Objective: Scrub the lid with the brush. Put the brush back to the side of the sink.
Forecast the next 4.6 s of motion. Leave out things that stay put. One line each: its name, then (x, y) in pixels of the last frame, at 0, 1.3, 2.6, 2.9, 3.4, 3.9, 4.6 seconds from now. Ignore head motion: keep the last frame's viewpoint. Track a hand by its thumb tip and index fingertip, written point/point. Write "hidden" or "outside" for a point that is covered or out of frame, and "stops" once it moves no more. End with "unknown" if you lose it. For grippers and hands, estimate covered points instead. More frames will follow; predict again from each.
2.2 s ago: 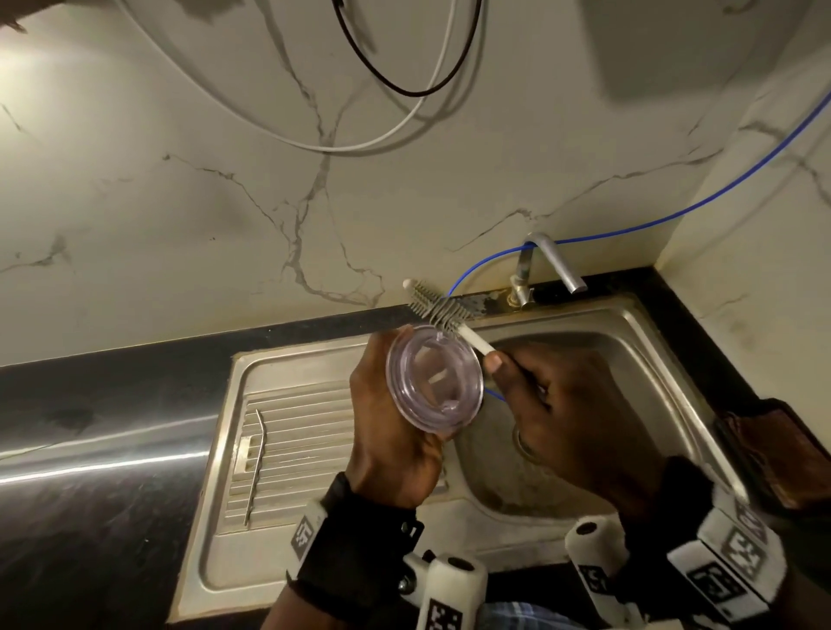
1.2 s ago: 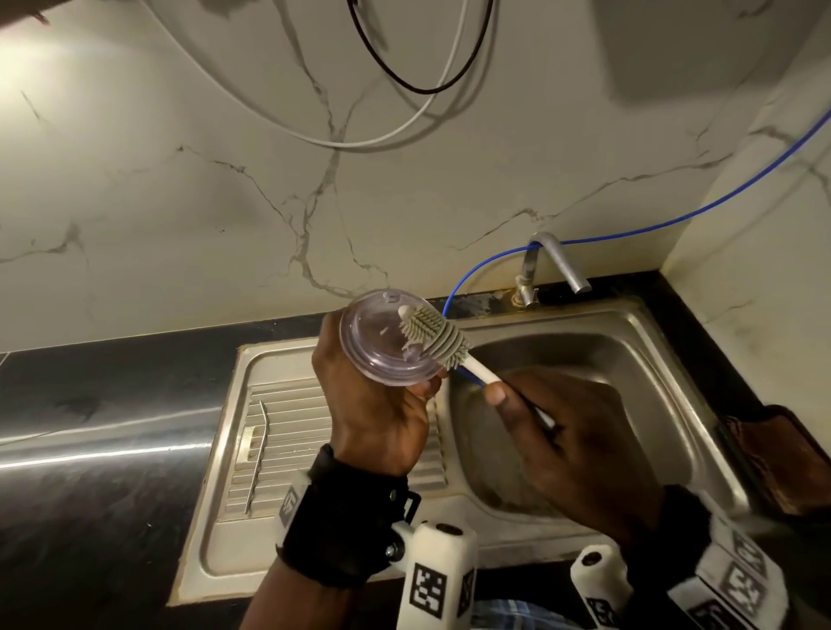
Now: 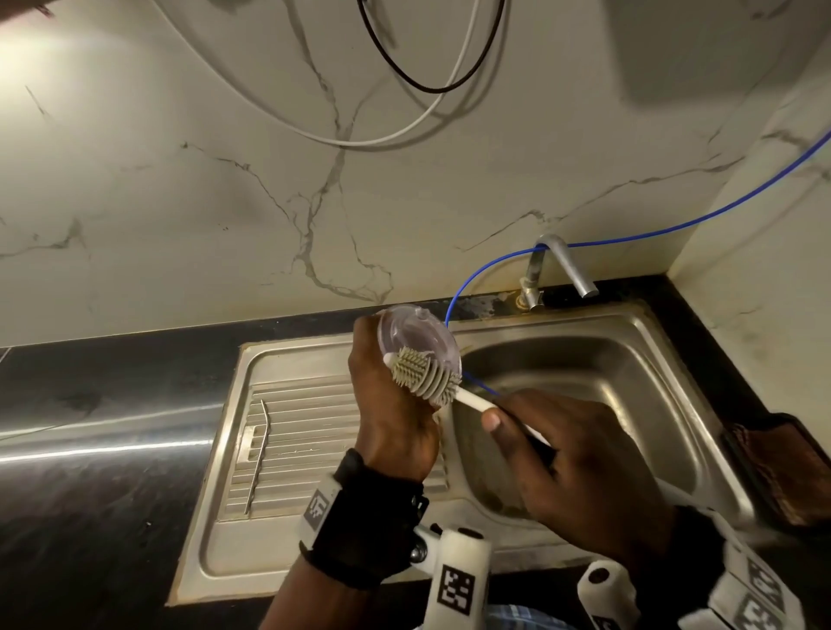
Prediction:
clear round plastic lid: (419, 344) (326, 437) (365, 466) stops
white and grey bottle brush: (483, 407) (469, 428) (692, 411) (701, 348) (696, 329) (689, 319) (703, 339)
left hand: (393, 315)/(422, 333) (311, 408)/(327, 410) (543, 547)/(539, 499) (608, 573)/(604, 540) (610, 569)/(599, 545) (604, 571)/(598, 546) (489, 475)/(481, 475)
right hand: (496, 410)/(499, 430) (483, 439)/(473, 451) (699, 429)/(688, 434) (707, 359)/(712, 358) (703, 344)/(708, 342) (692, 335)/(699, 332) (569, 419)/(573, 404)

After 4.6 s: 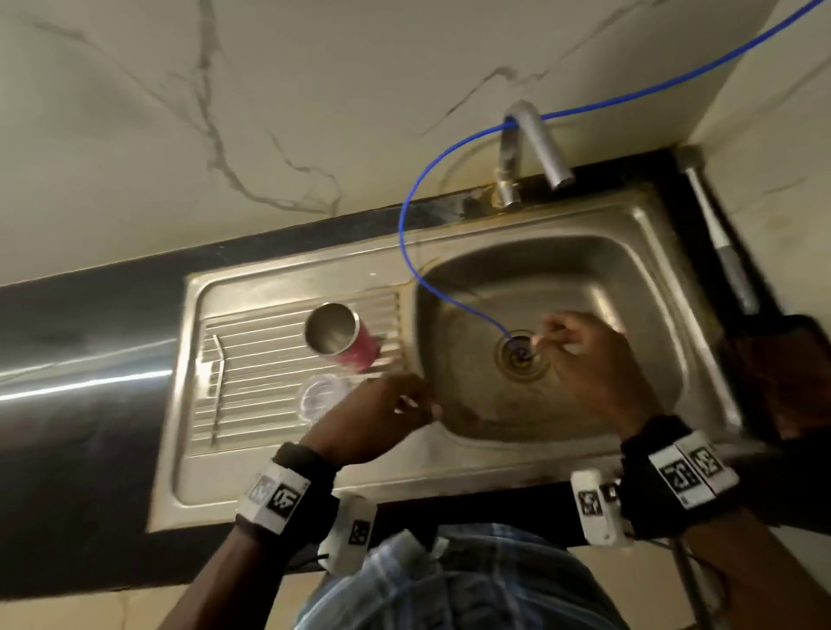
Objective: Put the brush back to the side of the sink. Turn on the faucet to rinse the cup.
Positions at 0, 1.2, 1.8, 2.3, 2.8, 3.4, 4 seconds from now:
pink steel cup with a bear face: (343, 336) (540, 268) (543, 259) (537, 257) (534, 243) (546, 267) (531, 238)
left hand: (436, 410)/(431, 408) (511, 196)/(511, 224) (507, 186)/(504, 206) (527, 222)/(528, 228) (510, 206)/(526, 224) (517, 219)/(536, 238) (500, 201)/(517, 223)
right hand: (534, 342)/(541, 323) (530, 256)/(537, 250) (537, 242)/(538, 240) (565, 217)/(537, 230) (533, 243)/(555, 208) (551, 221)/(544, 213) (525, 240)/(541, 212)

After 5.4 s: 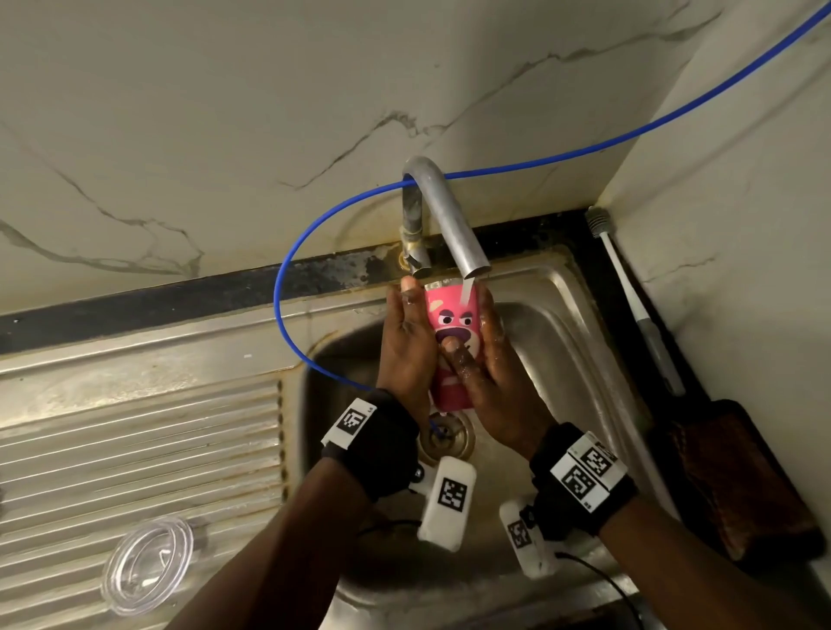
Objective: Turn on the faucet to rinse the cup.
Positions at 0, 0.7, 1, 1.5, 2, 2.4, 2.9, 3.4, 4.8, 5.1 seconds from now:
pink steel cup with a bear face: (453, 342) (449, 329) (463, 338) (457, 338) (460, 330) (459, 320) (456, 329) (470, 336) (472, 325) (459, 327)
left hand: (415, 280)/(432, 282) (412, 280)/(461, 310) (431, 304)/(448, 306) (413, 272)/(462, 301) (440, 299)/(453, 308) (438, 290)/(455, 294) (428, 298)/(469, 320) (494, 357)/(462, 297) (473, 326)/(467, 291) (414, 289)/(439, 292)
right hand: (448, 340)/(478, 278) (446, 347)/(488, 277) (473, 295)/(469, 277) (462, 318)/(485, 268) (480, 286)/(459, 291) (459, 316)/(496, 266) (432, 358)/(494, 260) (471, 300)/(480, 307) (481, 286)/(462, 313) (478, 295)/(468, 316)

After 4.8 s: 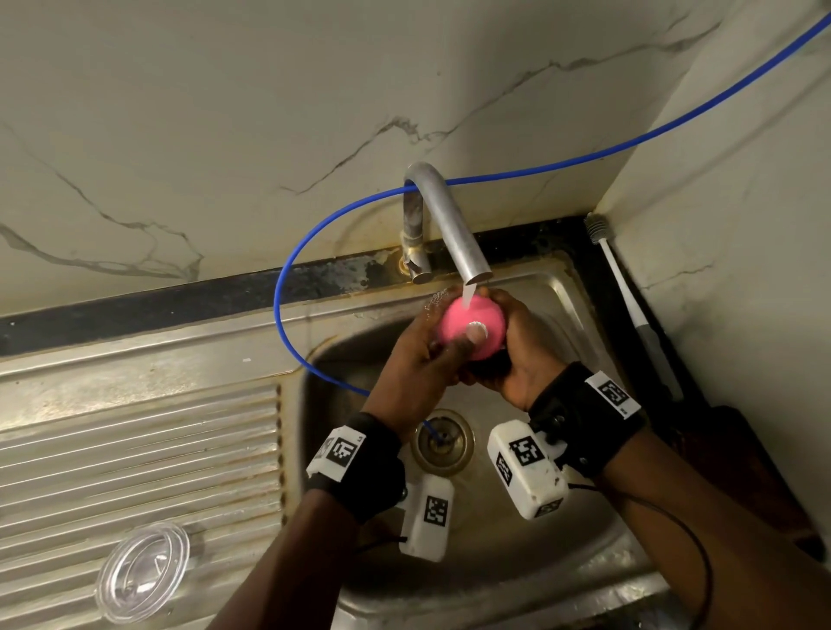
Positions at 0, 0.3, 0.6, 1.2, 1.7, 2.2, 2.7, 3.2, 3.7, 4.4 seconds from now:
pink steel cup with a bear face: (473, 330) (459, 332) (441, 336) (445, 341) (440, 333) (429, 333) (437, 347) (442, 350) (436, 348) (433, 343)
left hand: (473, 331)/(468, 296) (415, 294)/(439, 297) (399, 312)/(433, 337) (401, 316)/(435, 334) (415, 316)/(433, 332) (406, 319)/(435, 346) (410, 325)/(433, 347) (418, 332)/(435, 354) (407, 338)/(430, 363) (407, 334)/(426, 348)
right hand: (481, 291)/(462, 318) (478, 301)/(468, 322) (469, 315)/(468, 312) (411, 366)/(414, 337) (405, 364)/(406, 346) (420, 363)/(446, 337) (436, 397)/(434, 355) (459, 400)/(439, 346) (438, 388)/(439, 350) (441, 392)/(434, 358)

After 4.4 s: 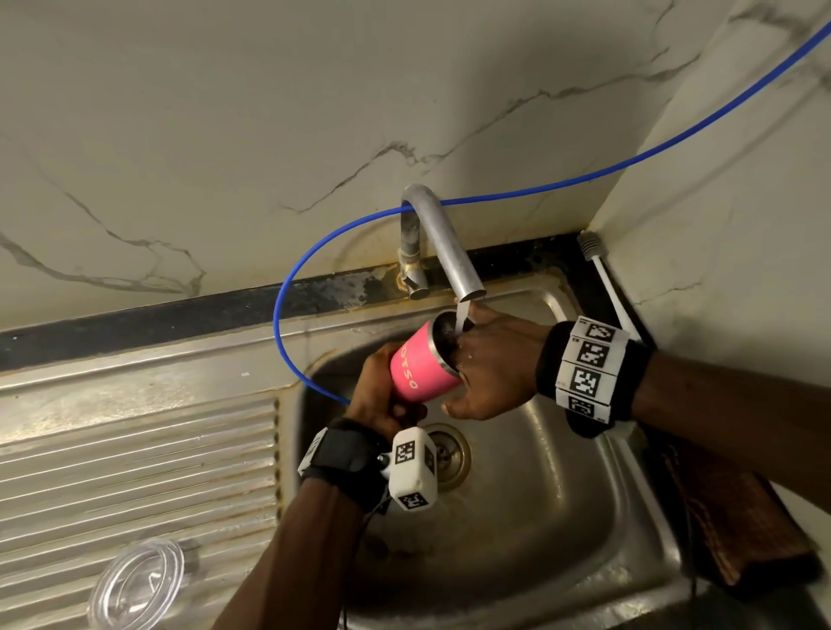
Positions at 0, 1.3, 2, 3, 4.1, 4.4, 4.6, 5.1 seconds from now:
pink steel cup with a bear face: (430, 359) (432, 366) (436, 365) (475, 357) (427, 413) (441, 427) (443, 425) (426, 458)
left hand: (404, 349)/(423, 363) (393, 340)/(414, 358) (403, 344)/(430, 364) (440, 341)/(437, 344) (451, 435)/(399, 372) (471, 458)/(413, 376) (438, 441)/(392, 369) (320, 446)/(341, 451)
right hand: (436, 407)/(430, 373) (451, 420)/(432, 369) (409, 353)/(416, 372) (506, 341)/(482, 350) (446, 447)/(459, 394) (419, 476)/(447, 393) (415, 472)/(462, 383) (397, 508)/(442, 425)

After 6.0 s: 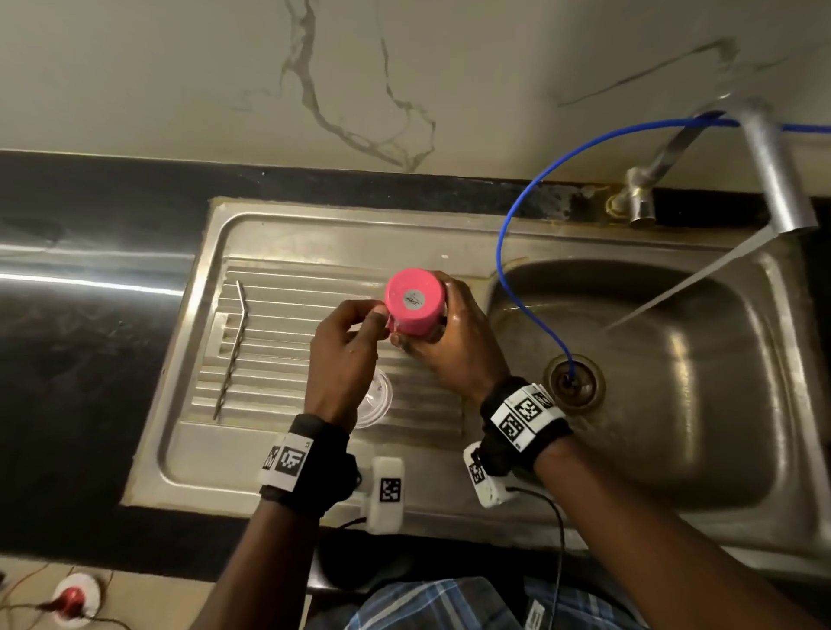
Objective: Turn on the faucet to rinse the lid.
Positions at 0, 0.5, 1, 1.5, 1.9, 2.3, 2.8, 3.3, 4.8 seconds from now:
clear round plastic lid: (370, 397) (370, 397) (399, 396) (643, 336) (680, 303) (708, 289) (699, 270) (706, 263) (703, 273)
left hand: (377, 306)/(387, 307) (327, 358)/(322, 352) (389, 400)/(368, 388) (633, 320)/(629, 330) (688, 263)/(687, 271) (714, 243)/(719, 253) (700, 228)/(724, 261) (717, 228)/(721, 260) (714, 237)/(715, 264)
right hand: (394, 339)/(426, 278) (437, 378)/(443, 366) (416, 394)/(423, 385) (667, 340)/(667, 335) (716, 310)/(677, 317) (740, 286)/(725, 275) (714, 268)/(686, 272) (717, 270)/(695, 265) (729, 250)/(689, 272)

